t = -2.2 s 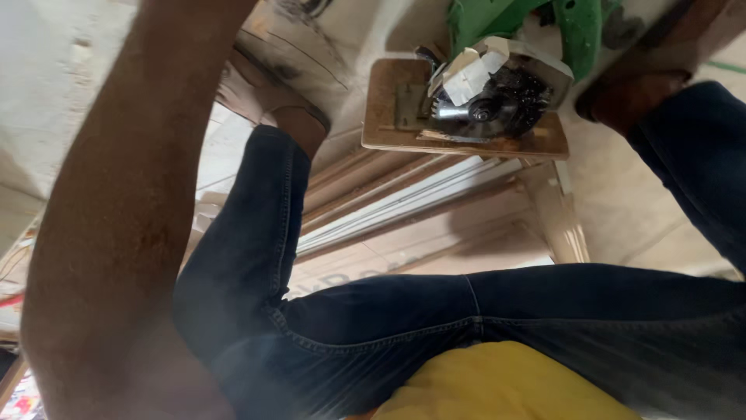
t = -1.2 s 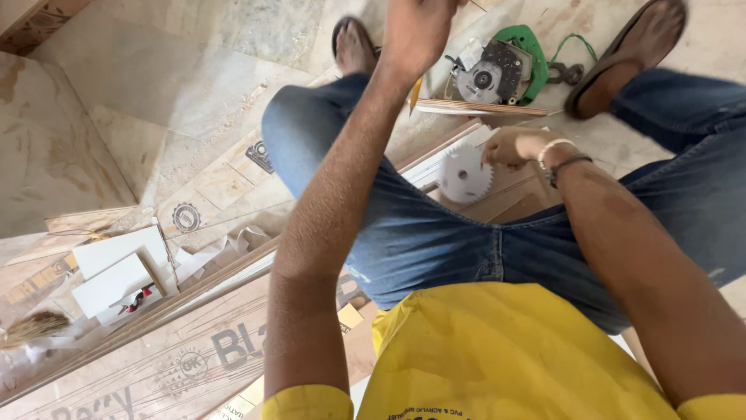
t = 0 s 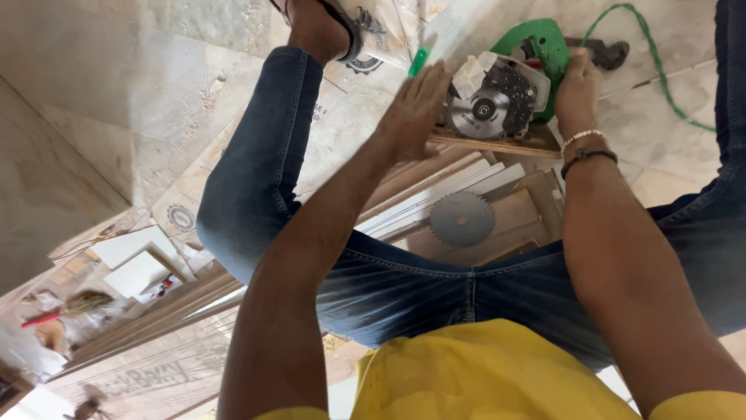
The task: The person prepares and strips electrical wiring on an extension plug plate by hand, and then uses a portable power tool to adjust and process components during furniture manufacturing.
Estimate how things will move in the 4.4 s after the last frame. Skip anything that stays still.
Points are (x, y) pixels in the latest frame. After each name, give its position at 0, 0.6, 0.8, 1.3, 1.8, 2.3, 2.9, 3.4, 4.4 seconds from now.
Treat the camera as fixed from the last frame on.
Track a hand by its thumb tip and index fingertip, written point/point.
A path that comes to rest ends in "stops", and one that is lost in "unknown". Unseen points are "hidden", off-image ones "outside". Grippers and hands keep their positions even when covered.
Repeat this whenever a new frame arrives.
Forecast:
green circular saw with wooden base: (504, 93) (502, 97) (503, 91) (510, 91) (508, 102) (499, 110) (486, 107) (504, 116) (499, 69)
left hand: (442, 154)/(447, 62) (428, 148)/(443, 65) (431, 149)/(438, 64) (388, 104)/(389, 107) (367, 122)/(401, 111) (360, 133)/(398, 116) (363, 121)/(388, 113) (396, 120)/(407, 110) (438, 39)/(384, 23)
right hand: (581, 45)/(555, 60) (578, 49)/(550, 66) (575, 45)/(567, 53) (473, 54)/(471, 33) (419, 60)/(415, 58) (405, 78)/(382, 75) (398, 77)/(373, 57) (392, 76)/(365, 52) (549, 34)/(549, 36)

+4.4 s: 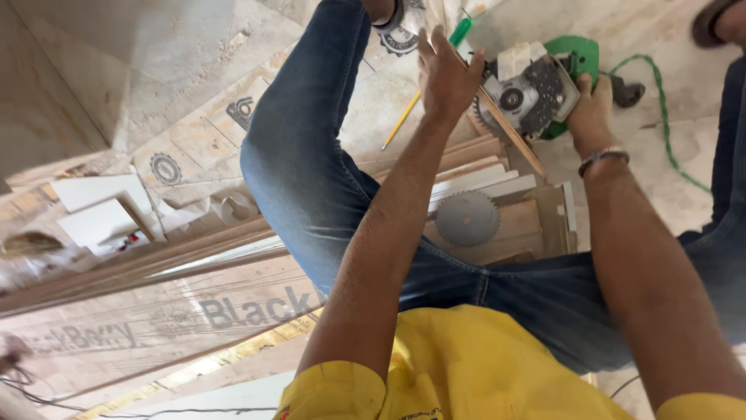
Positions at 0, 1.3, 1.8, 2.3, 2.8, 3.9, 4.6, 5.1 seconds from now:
green circular saw with wooden base: (530, 89) (541, 88) (530, 90) (539, 89) (523, 89) (523, 106) (524, 120) (526, 106)
left hand: (485, 45)/(436, 19) (499, 106)/(468, 66) (481, 76)/(466, 59) unknown
right hand: (581, 67)/(579, 69) (590, 55)/(584, 58) (585, 63)/(575, 71) (591, 78)/(579, 83) (584, 61)/(580, 62) (591, 84)/(591, 85) (601, 85)/(573, 99) (601, 92)/(565, 96)

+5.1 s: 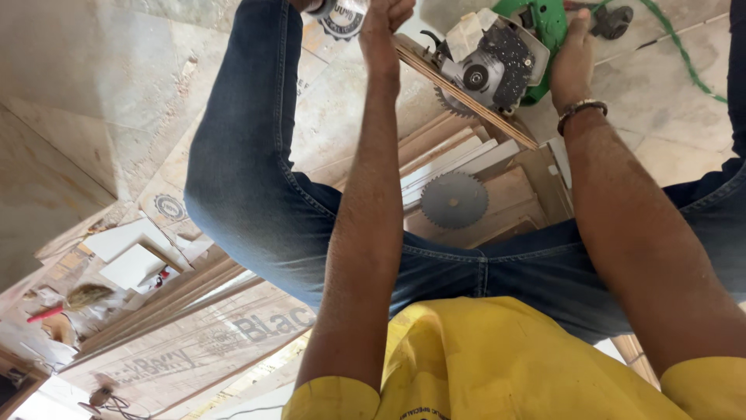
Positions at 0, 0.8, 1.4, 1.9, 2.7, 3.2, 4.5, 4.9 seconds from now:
green circular saw with wooden base: (495, 58) (475, 74) (481, 68) stops
green-handled screwdriver with yellow shaft: (360, 63) (360, 63) outside (350, 61) outside (254, 343) (254, 262) (258, 251)
red-handled pincers: (599, 16) (599, 16) (579, 32) (598, 32) (700, 71) (613, 79) (472, 169) (464, 172)
left hand: outside (378, 22)/(376, 35) (402, 44)/(382, 30) unknown
right hand: (586, 13)/(547, 27) (537, 33)/(547, 28) (589, 65)/(607, 41) (595, 59)/(604, 61) (695, 76)/(683, 47) (667, 67)/(647, 22) (483, 154)/(492, 64) (480, 169)/(475, 86)

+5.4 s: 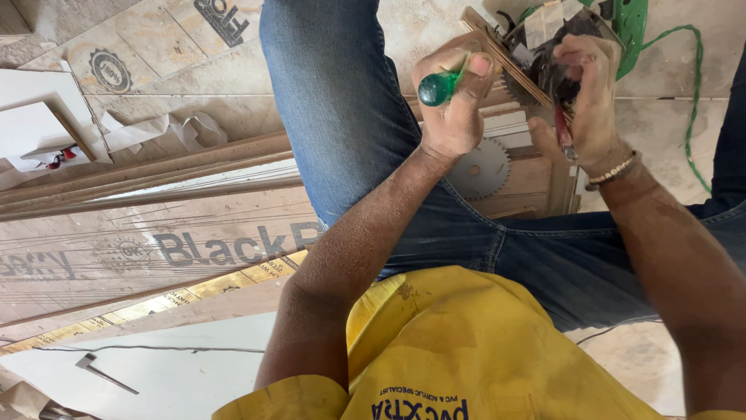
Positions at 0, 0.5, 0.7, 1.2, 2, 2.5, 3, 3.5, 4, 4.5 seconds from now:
green circular saw with wooden base: (557, 42) (586, 15) (538, 2) outside outside (577, 10) (592, 11) (584, 24) (592, 18) (582, 35)
green-handled screwdriver with yellow shaft: (457, 75) (537, 12) outside outside outside outside outside (614, 2) (640, 13) (632, 19)
red-handled pincers: (562, 114) (613, 11) (649, 72) (644, 62) (655, 45) (641, 46) (641, 39) (642, 62) (671, 41) (655, 57)
left hand: (484, 59)/(464, 98) (565, 4)/(562, 28) outside outside outside outside unknown
right hand: (523, 113)/(570, 38) (592, 54)/outside (620, 1)/outside outside outside (632, 14)/outside (633, 10)/outside (655, 29)/outside (683, 16)/outside (668, 29)/(681, 7)

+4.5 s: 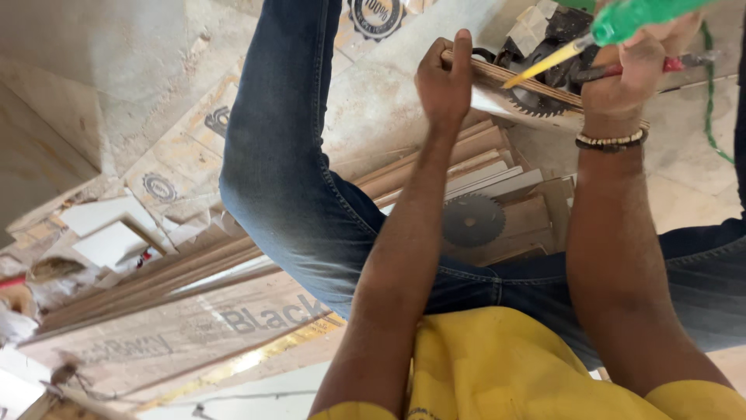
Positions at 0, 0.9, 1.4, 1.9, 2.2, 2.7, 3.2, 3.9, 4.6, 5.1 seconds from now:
green circular saw with wooden base: (550, 56) (569, 63) (577, 65) (596, 38) (584, 47) (570, 48) (578, 64) (572, 63) (576, 64) (563, 55)
green-handled screwdriver with yellow shaft: (592, 37) (667, 94) (614, 66) (569, 42) (519, 91) (483, 114) (467, 113) (466, 101) (447, 89) (431, 15)
red-handled pincers: (629, 68) (637, 69) (635, 40) (633, 10) (666, 0) (642, 21) (636, 59) (641, 53) (626, 58) (626, 26)
left hand: (467, 36)/(465, 65) (517, 112)/(476, 99) (530, 112)/(496, 101) (526, 83)/(499, 61) (514, 99)/(502, 57) (548, 118)/(522, 120) (554, 109)/(558, 117) (502, 132)/(497, 133) (432, 36)/(418, 55) outside/(345, 5)
right hand: (637, 37)/(642, 15) (657, 81)/(666, 34) unknown

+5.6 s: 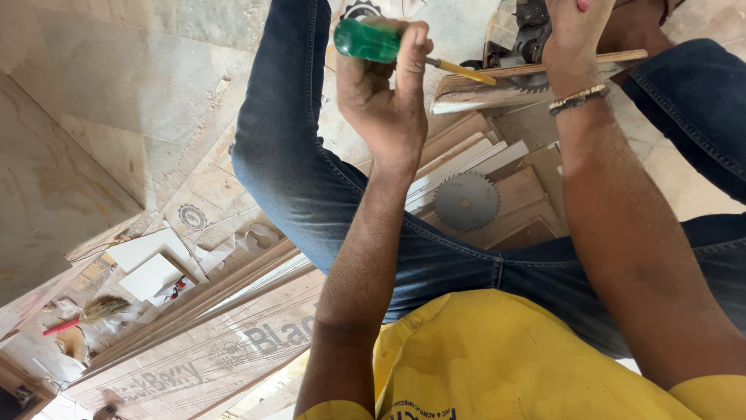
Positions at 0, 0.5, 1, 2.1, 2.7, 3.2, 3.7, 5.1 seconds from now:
green circular saw with wooden base: (530, 42) (529, 41) (531, 44) (519, 57) (498, 56) (497, 56) (501, 51) (526, 40)
green-handled screwdriver with yellow shaft: (420, 56) (442, 89) (441, 84) (447, 119) (446, 151) (456, 153) stops
red-handled pincers: (578, 7) (584, 3) (534, 4) (510, 30) (515, 42) (519, 43) (517, 43) (520, 55)
left hand: (422, 41)/(407, 32) (454, 92)/(447, 72) (454, 88)/(450, 70) (474, 105)/(469, 116) (485, 140)/(465, 143) (504, 150)/(472, 136) (454, 77)/(434, 22) (534, 98)/outside
right hand: outside outside (499, 13)/outside (476, 41)/(515, 1) (487, 61)/(515, 16) (492, 54)/(518, 10) (491, 62)/(521, 1) (501, 100)/outside

